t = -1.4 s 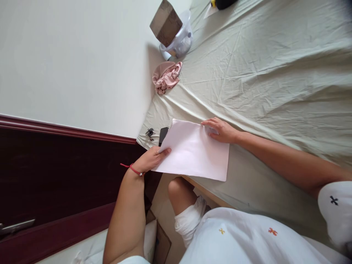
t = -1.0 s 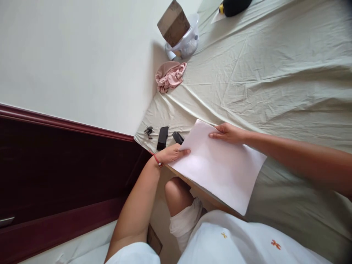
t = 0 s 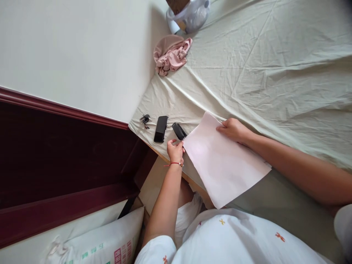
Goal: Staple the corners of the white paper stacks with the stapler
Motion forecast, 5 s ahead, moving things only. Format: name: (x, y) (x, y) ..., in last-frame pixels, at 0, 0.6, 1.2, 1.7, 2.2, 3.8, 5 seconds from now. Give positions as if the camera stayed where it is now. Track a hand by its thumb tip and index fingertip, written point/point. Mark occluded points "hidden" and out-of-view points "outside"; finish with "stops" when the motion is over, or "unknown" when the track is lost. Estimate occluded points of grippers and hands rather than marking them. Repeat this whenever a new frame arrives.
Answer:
stack of white paper: (223, 159) (225, 156) (227, 162) (218, 151) (217, 150) (220, 154) (218, 154)
left hand: (183, 140)/(176, 140) (178, 149)/(182, 135) (177, 146)/(174, 138) (191, 149)/(192, 150) (181, 149)/(183, 149) (177, 149)/(181, 146) (188, 150)/(183, 146)

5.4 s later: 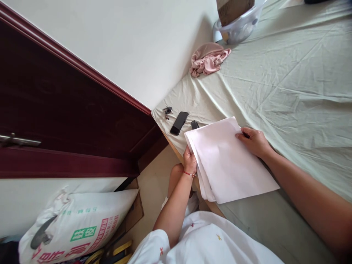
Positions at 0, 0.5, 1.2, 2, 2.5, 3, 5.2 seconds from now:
stack of white paper: (228, 160) (229, 162) (226, 161) (227, 159) (226, 159) (225, 160) (204, 144)
left hand: (199, 149)/(196, 145) (195, 146)/(196, 144) (190, 146)/(195, 145) (192, 146)/(196, 145) (193, 146)/(196, 147) (196, 147)/(199, 149) (186, 156)/(180, 146)
right hand: (237, 135)/(241, 139) (237, 135)/(245, 140) (236, 135)/(243, 140) (238, 132)/(240, 137) (237, 132)/(241, 137) (235, 133)/(240, 139) (231, 154)/(227, 146)

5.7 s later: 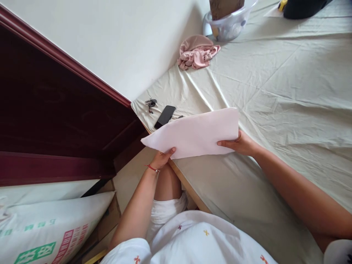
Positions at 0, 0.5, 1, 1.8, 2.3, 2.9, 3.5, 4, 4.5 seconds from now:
stack of white paper: (195, 134) (205, 140) (227, 168) (219, 163) (216, 158) (219, 156) (221, 152) (217, 144) (215, 150)
left hand: (176, 149)/(173, 143) (175, 150)/(175, 160) (194, 157)/(180, 165) (178, 139)/(177, 131) (181, 139)/(174, 130) (178, 140)/(185, 130) (180, 141)/(185, 131) (181, 138)/(176, 130) (190, 143)/(187, 148)
right hand: (218, 145)/(216, 137) (232, 144)/(235, 132) (228, 140)/(240, 149) (222, 134)/(229, 140) (222, 132)/(224, 138) (226, 132)/(228, 138) (227, 129)/(236, 135) (233, 123)/(229, 125) (225, 126)/(227, 133)

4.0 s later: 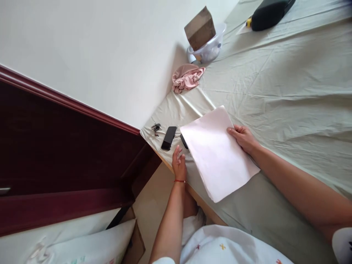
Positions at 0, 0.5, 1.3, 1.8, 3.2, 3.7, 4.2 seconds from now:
stack of white paper: (218, 153) (218, 158) (216, 161) stops
left hand: (185, 153)/(179, 147) (193, 156)/(192, 161) (186, 157)/(189, 158) (185, 157)/(187, 155) (186, 157)/(187, 159) stops
right hand: (227, 130)/(225, 132) (221, 135)/(225, 140) (222, 138)/(223, 141) (222, 138)/(223, 141) (224, 134)/(224, 137) stops

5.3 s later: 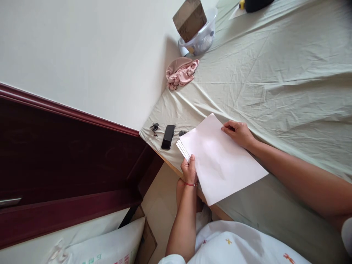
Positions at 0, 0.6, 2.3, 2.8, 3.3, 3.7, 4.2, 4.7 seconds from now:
stack of white paper: (220, 158) (176, 146) (192, 146) (197, 159) (199, 143) (202, 150) (230, 178) (229, 167)
left hand: (193, 154)/(195, 156) (163, 158)/(161, 157) (182, 165)/(177, 162) unknown
right hand: (222, 129)/(223, 131) (216, 139)/(215, 124) (221, 147)/(218, 143) (221, 150)/(219, 146) (219, 146)/(217, 144) (219, 135)/(218, 115) (220, 148)/(225, 152) (219, 140)/(224, 143)

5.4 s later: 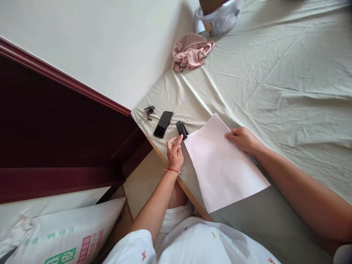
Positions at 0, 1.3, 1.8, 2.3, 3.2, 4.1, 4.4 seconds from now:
stack of white paper: (223, 163) (226, 166) (229, 172) (230, 173) (221, 166) (215, 176) (217, 177)
left hand: (177, 146)/(181, 136) (178, 145)/(174, 140) (166, 127)/(154, 120) (169, 125)/(157, 119) (191, 169)/(197, 166) (183, 166)/(186, 167) (180, 166)/(184, 164)
right hand: (225, 137)/(225, 143) (223, 140)/(223, 145) (223, 141)/(223, 147) (222, 142)/(222, 147) (222, 138)/(217, 141) (230, 155)/(235, 158) (230, 155)/(231, 155)

